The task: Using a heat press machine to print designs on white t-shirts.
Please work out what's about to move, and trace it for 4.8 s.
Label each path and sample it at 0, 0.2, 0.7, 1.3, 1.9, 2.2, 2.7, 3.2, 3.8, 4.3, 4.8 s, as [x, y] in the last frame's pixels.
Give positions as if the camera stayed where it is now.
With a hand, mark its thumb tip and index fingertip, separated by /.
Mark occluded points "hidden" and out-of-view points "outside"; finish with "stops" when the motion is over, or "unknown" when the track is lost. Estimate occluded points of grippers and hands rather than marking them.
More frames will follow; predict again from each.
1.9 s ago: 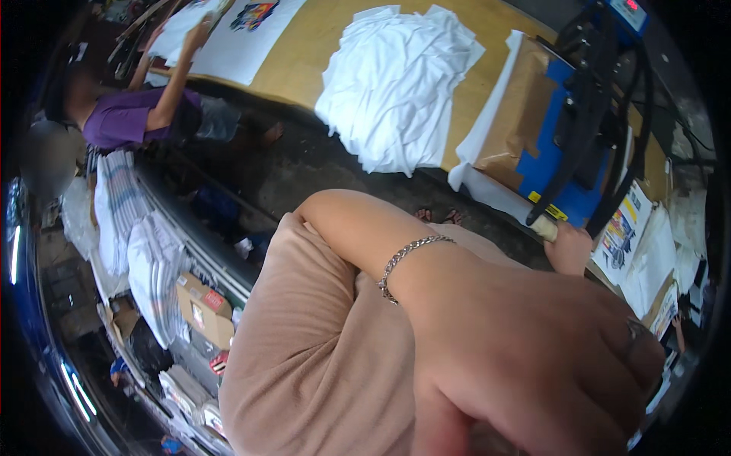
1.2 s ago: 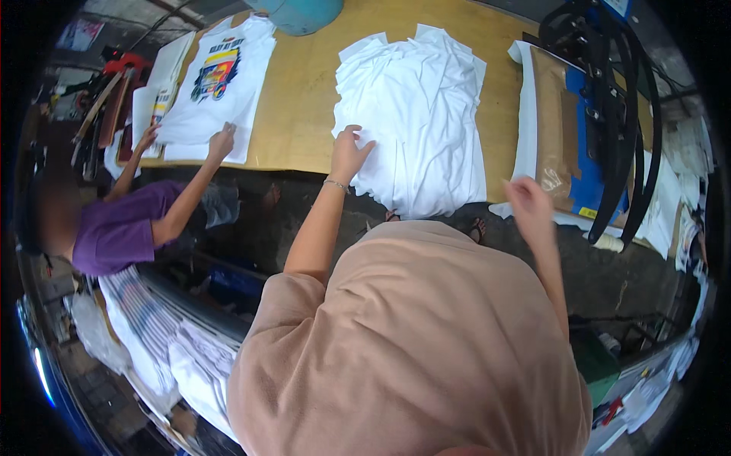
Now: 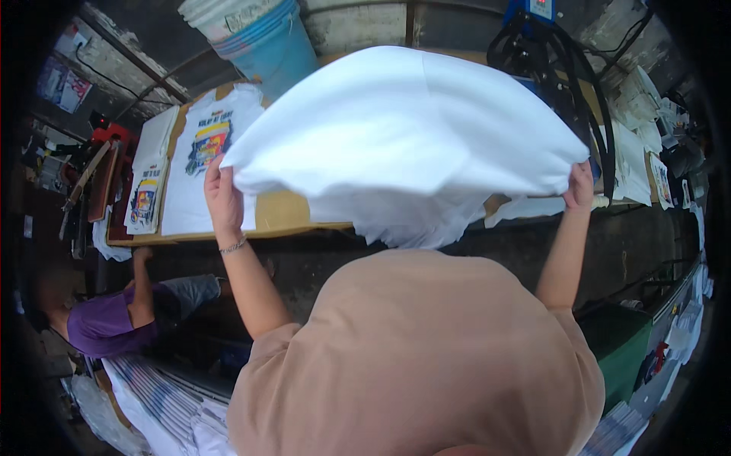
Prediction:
plain white t-shirt: [405, 131] [389, 157] [377, 75] [498, 126] [395, 169] [385, 183] [462, 169] [462, 169] [462, 169] hidden hidden
blue heat press lid with handle: [560, 97] [560, 97] [560, 97] [560, 97] [560, 97] [560, 97] [560, 97] [579, 142] [558, 118] stops
left hand: [229, 161]/[234, 150] [221, 127]/[227, 115] [185, 79]/[188, 62] [128, 158]/[126, 141] [255, 141]/[260, 132] [288, 154]/[291, 148] [470, 267]/[473, 265] [590, 206]/[593, 186] [575, 182]/[568, 178] [577, 184]/[570, 180] [581, 183]/[571, 178]
right hand: [567, 156]/[561, 140] [563, 118]/[559, 104] [594, 61]/[588, 46] [643, 132]/[641, 113] [528, 110]/[522, 100] [471, 125]/[469, 117] [495, 294]/[496, 292] [594, 350]/[602, 351] [588, 356]/[599, 368] stops

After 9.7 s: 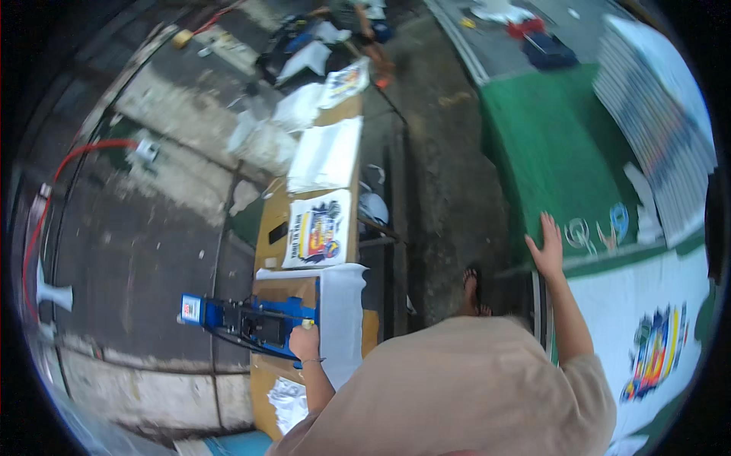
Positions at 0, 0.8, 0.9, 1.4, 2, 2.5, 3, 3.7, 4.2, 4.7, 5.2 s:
left hand: [311, 326]/[305, 331] [312, 324]/[307, 330] [313, 324]/[306, 331] [306, 322]/[299, 328] [307, 322]/[298, 329] [307, 322]/[298, 330] [303, 324]/[294, 330] [301, 324]/[291, 330] stops
right hand: [530, 239]/[545, 215] [532, 235]/[546, 212] [531, 236]/[546, 212] [524, 235]/[542, 213] [579, 204]/[587, 192] unknown

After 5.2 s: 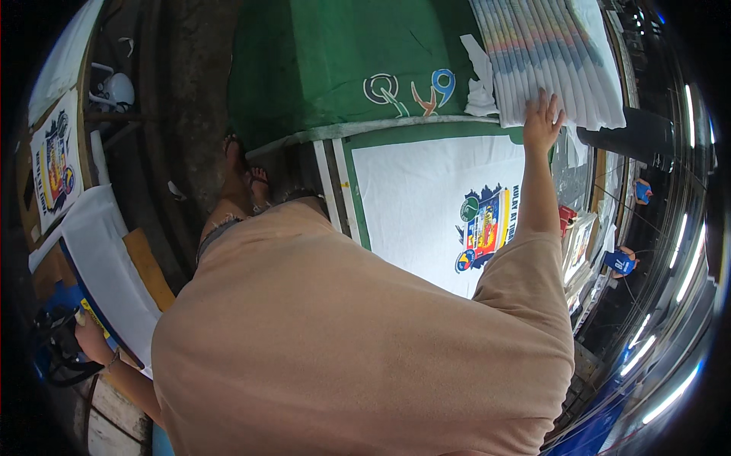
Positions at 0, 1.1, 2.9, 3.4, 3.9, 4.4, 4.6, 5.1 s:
blue heat press lid with handle: [63, 323] [65, 331] [72, 337] stops
left hand: [83, 309]/[81, 320] [86, 316]/[85, 328] [107, 312]/[90, 320] [107, 312]/[90, 326] [104, 315]/[91, 330] stops
right hand: [532, 113]/[533, 100] [491, 113]/[519, 102] [100, 303]/[90, 311] stops

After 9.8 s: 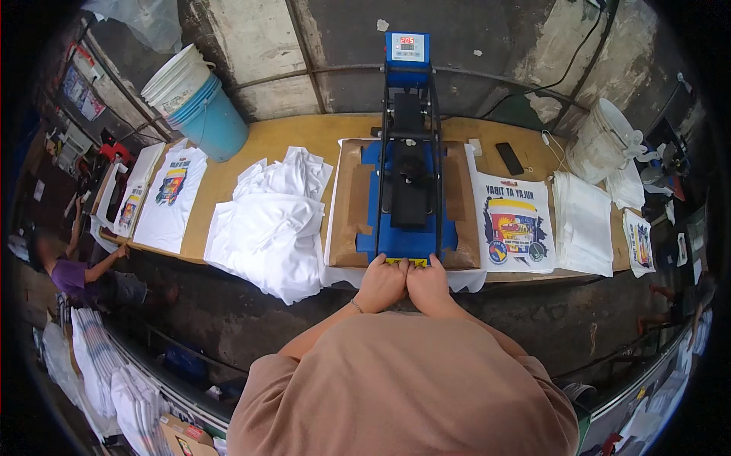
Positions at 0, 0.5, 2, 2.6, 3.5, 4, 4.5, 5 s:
blue heat press lid with handle: [408, 199] [408, 201] [414, 172] [414, 172] [414, 172] [414, 172] [414, 172] hidden
white transfer paper sheet: hidden hidden [420, 264] [513, 211] [585, 219] [582, 231] hidden hidden
white t-shirt with colorful print: [345, 277] [345, 277] [345, 277] [345, 277] [345, 277] [400, 231] [336, 410] outside
left hand: [405, 282]/[405, 265] [402, 284]/[400, 280] [324, 361]/[299, 340] [473, 322]/[466, 305] [447, 343]/[443, 338] [299, 259]/[307, 258] [254, 421]/[260, 419] unknown
right hand: [412, 277]/[413, 271] [414, 285]/[413, 279] [483, 272]/[496, 268] [548, 222]/[550, 218] [611, 241]/[614, 242] [499, 251]/[485, 246] [512, 239]/[474, 245] [119, 396]/[126, 401]

